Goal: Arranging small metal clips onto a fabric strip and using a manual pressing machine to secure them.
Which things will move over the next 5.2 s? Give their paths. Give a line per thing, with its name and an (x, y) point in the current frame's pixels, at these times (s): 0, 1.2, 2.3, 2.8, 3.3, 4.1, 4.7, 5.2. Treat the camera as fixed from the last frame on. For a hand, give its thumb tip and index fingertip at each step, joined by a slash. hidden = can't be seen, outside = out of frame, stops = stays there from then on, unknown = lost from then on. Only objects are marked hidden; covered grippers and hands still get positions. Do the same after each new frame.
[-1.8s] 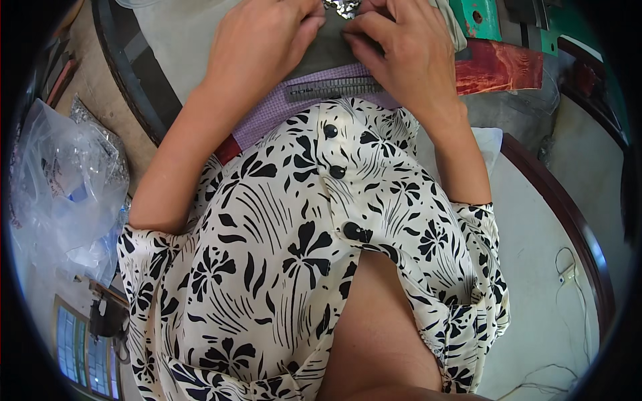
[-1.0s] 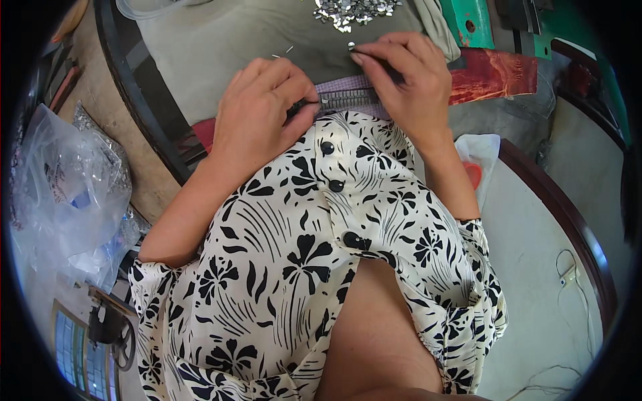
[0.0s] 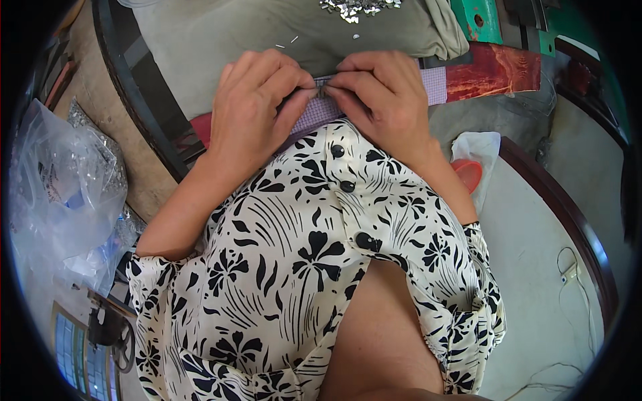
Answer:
slotted grey metal strip: (322, 86) (324, 87) (334, 86) (320, 89) (320, 89) (320, 89) (329, 87) (359, 85)
left hand: (304, 95)/(303, 85) (306, 48)/(306, 39) (310, 93)/(307, 86) (313, 46)/(315, 33) (330, 24)/(324, 17) (323, 78)/(320, 69) (335, 93)/(336, 78) (346, 89)/(345, 82)
right hand: (334, 90)/(342, 82) (346, 92)/(347, 85) (366, 62)/(373, 55) (368, 49)/(372, 38) (366, 52)/(375, 42) (367, 20)/(380, 15) (359, 19)/(370, 13) (359, 23)/(371, 17)

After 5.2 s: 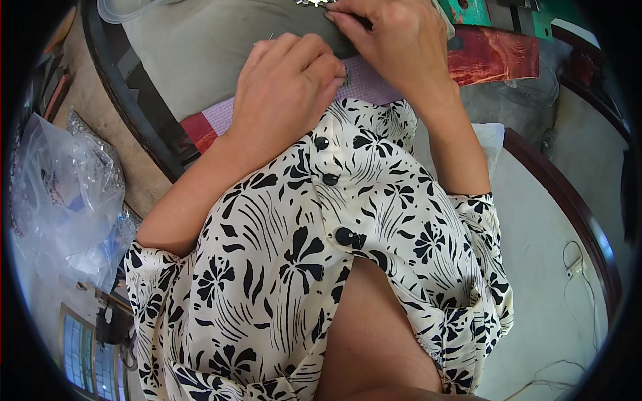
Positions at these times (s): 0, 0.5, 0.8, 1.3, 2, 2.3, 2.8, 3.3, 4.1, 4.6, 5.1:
slotted grey metal strip: (344, 77) (344, 77) (332, 79) (325, 80) (298, 86) (306, 87) (296, 68) stops
left hand: (332, 82)/(330, 75) (332, 87)/(333, 73) (323, 94)/(320, 73) (310, 96)/(307, 77) (263, 107)/(257, 83) (263, 109)/(258, 90) (258, 93)/(252, 71) (264, 74)/(258, 54) (276, 70)/(275, 56) (261, 42)/(260, 30) outside
right hand: (336, 14)/(347, 7) (363, 58)/(365, 46) (359, 85)/(356, 76) (351, 86)/(350, 77) (351, 86)/(342, 77) (356, 97)/(349, 72) (354, 51)/(349, 31) outside outside unknown

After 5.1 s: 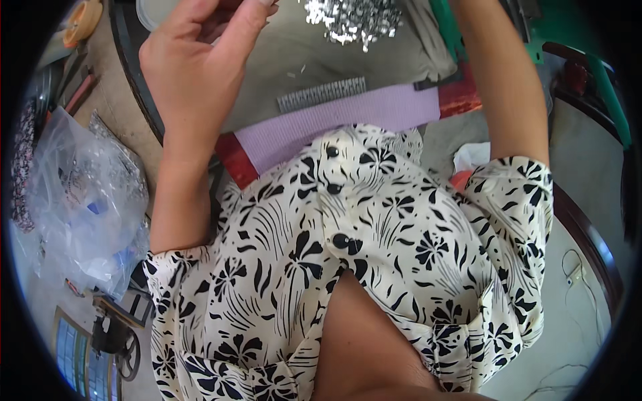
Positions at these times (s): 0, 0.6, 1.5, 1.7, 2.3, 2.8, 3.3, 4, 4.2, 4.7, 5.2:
slotted grey metal strip: (321, 94) (321, 94) (321, 94) (321, 94) (321, 94) (321, 94) (359, 75) stops
left hand: outside outside outside outside outside (326, 90)/(332, 77) (340, 77)/(339, 67) (345, 82)/(342, 67) (343, 85)/(338, 69) (341, 80)/(342, 71) (345, 87)/(341, 73)
right hand: outside outside outside outside outside outside (389, 64)/(393, 66) (383, 41)/(388, 37) (363, 33)/(366, 28) (352, 31)/(357, 25) (349, 35)/(353, 27)

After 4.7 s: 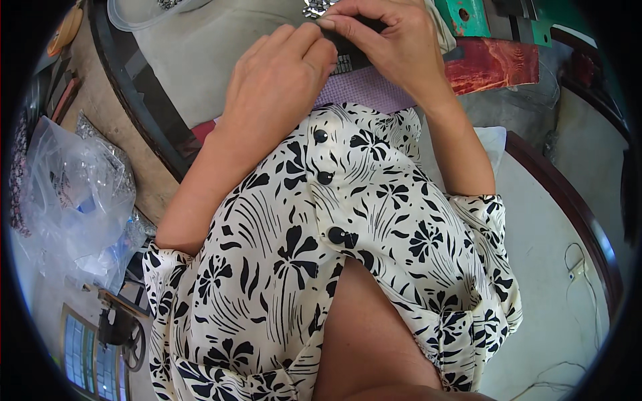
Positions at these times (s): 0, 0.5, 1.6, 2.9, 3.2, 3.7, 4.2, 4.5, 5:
slotted grey metal strip: (341, 64) (340, 66) (299, 76) (277, 81) (279, 80) (283, 79) (281, 79) (288, 76) (295, 75)
left hand: (321, 67)/(322, 59) (325, 74)/(320, 61) (268, 96)/(263, 76) (257, 92)/(257, 78) stops
right hand: (332, 21)/(337, 14) (328, 25)/(333, 17) (312, 41)/(320, 34) (271, 68)/(274, 58) (276, 69)/(279, 60) (278, 68)/(282, 58) (271, 71)/(273, 56) (283, 73)/(285, 58) (306, 65)/(310, 55)

